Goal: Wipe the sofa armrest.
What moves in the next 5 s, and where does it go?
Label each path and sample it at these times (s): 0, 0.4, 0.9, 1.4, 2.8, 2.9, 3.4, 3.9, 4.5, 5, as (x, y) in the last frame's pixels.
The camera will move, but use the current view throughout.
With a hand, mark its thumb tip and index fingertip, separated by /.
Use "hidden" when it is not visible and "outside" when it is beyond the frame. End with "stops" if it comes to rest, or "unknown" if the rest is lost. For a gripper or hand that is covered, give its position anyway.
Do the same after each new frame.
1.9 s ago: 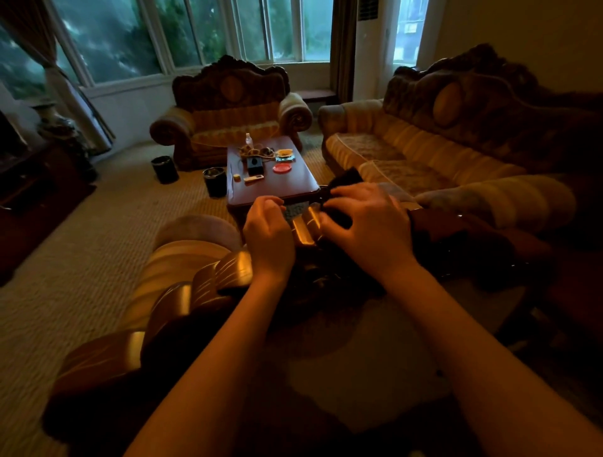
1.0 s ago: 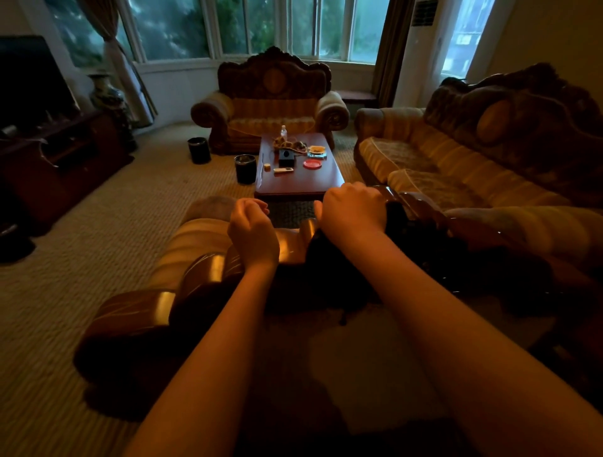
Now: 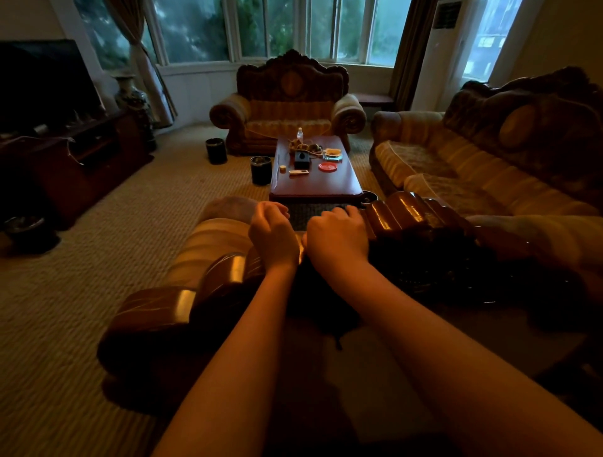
dark cleaning cloth: (325, 283) (332, 285) (366, 231) (402, 194) (437, 200) (434, 199) (436, 206) (356, 213) (380, 225) (392, 225)
left hand: (269, 209)/(286, 211) (264, 211)/(283, 212) (283, 205)/(299, 212) (384, 198)/(381, 190) (404, 187)/(400, 208) (406, 184)/(406, 201) (403, 190)/(389, 207) (401, 190)/(388, 203) stops
right hand: (307, 226)/(315, 234) (317, 264)/(311, 245) (418, 160)/(403, 167) (403, 167)/(397, 187) (418, 186)/(424, 187) (415, 183)/(411, 180) (423, 190)/(416, 190) (360, 212)/(345, 208) (379, 225)/(377, 223) (391, 228)/(395, 227)

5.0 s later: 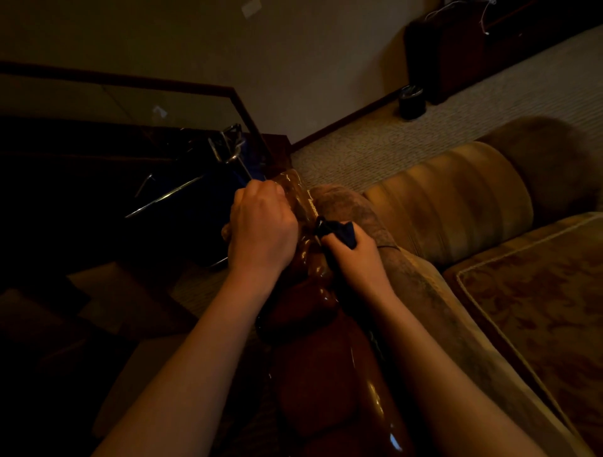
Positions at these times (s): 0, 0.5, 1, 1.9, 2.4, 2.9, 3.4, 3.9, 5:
dark cleaning cloth: (337, 237) (350, 274) (330, 224) (354, 270) (353, 267) (349, 254) (286, 196) (303, 190) (244, 292)
left hand: (272, 185)/(283, 196) (278, 184)/(285, 193) (278, 185)/(283, 194) (284, 188)/(285, 194) (285, 187)/(286, 194) (281, 181)/(284, 175) (269, 169)/(282, 161) (309, 159)/(316, 161) (267, 196)/(278, 219)
right hand: (321, 235)/(324, 238) (332, 271)/(330, 254) (318, 220)/(317, 222) (339, 260)/(339, 257) (339, 263)/(339, 263) (332, 240)/(331, 240) (271, 177)/(266, 169) (271, 152)/(305, 169) (239, 269)/(260, 276)

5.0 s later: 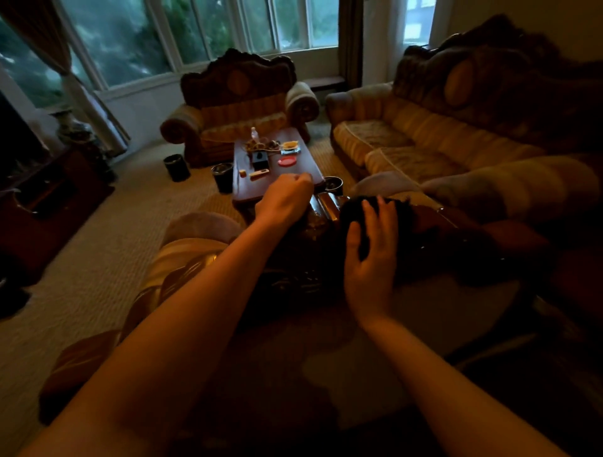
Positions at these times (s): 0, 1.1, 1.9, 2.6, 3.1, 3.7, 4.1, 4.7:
dark cleaning cloth: (369, 224) (314, 304) (376, 264) (409, 241) (395, 269) (369, 263) (265, 292) (275, 247)
left hand: (310, 177)/(315, 197) (308, 210)/(309, 189) (315, 225)/(307, 178) (313, 221)/(301, 177) (313, 222)/(301, 184) (307, 215)/(300, 186) (266, 189)/(280, 201) (233, 218)/(259, 215)
right hand: (352, 223)/(364, 203) (317, 273)/(332, 273) (383, 249)/(398, 253) (423, 237)/(440, 238) (404, 252)/(420, 256) (373, 244)/(392, 244) (261, 275)/(278, 269) (277, 236)/(299, 236)

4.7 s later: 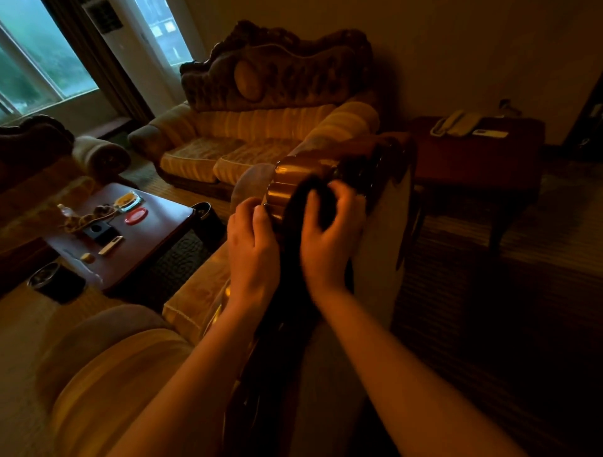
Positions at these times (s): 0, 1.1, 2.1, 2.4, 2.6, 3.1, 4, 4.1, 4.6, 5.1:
dark cleaning cloth: (313, 209) (318, 262) (323, 322) (355, 245) (334, 302) (314, 301) (242, 330) (242, 315) (232, 328) (237, 316)
left hand: (261, 206)/(270, 197) (275, 209)/(276, 204) (276, 207)/(279, 204) (272, 206)/(277, 205) (269, 205)/(274, 206) (187, 249)/(202, 242) (124, 301)/(145, 294) (122, 309)/(143, 301) (122, 315)/(149, 314) (90, 313)/(120, 309)
right hand: (314, 194)/(326, 187) (316, 236)/(316, 234) (312, 303)/(312, 294) (367, 218)/(376, 216) (314, 282)/(320, 268) (290, 290)/(299, 272) (229, 329)/(227, 313) (222, 293)/(219, 287) (209, 314)/(208, 301) (202, 286)/(213, 282)

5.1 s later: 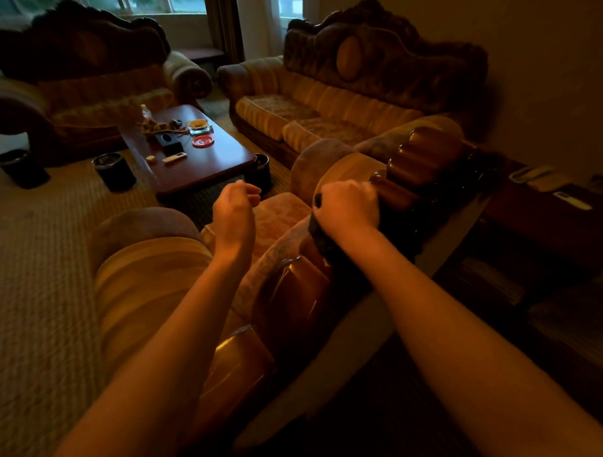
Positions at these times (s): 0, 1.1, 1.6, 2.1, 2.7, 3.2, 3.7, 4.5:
dark cleaning cloth: (332, 240) (332, 224) (380, 206) (367, 214) (369, 230) (340, 217) (351, 218) (350, 221)
left hand: (238, 183)/(260, 190) (335, 185)/(336, 178) (386, 166)/(391, 163) (384, 173)/(389, 176) (379, 175)/(392, 166) (379, 163)/(396, 151) (383, 162)/(394, 158) (381, 163)/(386, 152)
right hand: (315, 203)/(322, 205) (319, 136)/(314, 165) (439, 128)/(452, 123) (436, 129)/(446, 129) (433, 127)/(445, 128) (436, 127)/(445, 127) (438, 125)/(444, 127) (433, 127)/(442, 128)

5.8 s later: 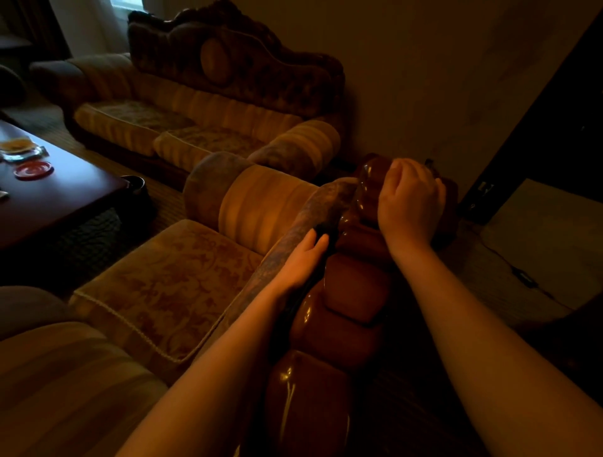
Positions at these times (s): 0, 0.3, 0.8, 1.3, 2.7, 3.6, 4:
dark cleaning cloth: (297, 297) (287, 336) (304, 339) (388, 338) (364, 358) (325, 297) (336, 328)
left hand: (328, 235)/(331, 230) (315, 268)/(321, 267) (303, 253)/(319, 242) (344, 266)/(330, 245) (354, 286)/(337, 251) (216, 319)/(242, 312) (178, 293)/(208, 292)
right hand: (399, 163)/(395, 161) (397, 165)/(394, 162) (357, 239)/(339, 219) (449, 262)/(438, 254) (385, 305)/(387, 292) (291, 303)/(296, 289) (224, 361)/(233, 336)

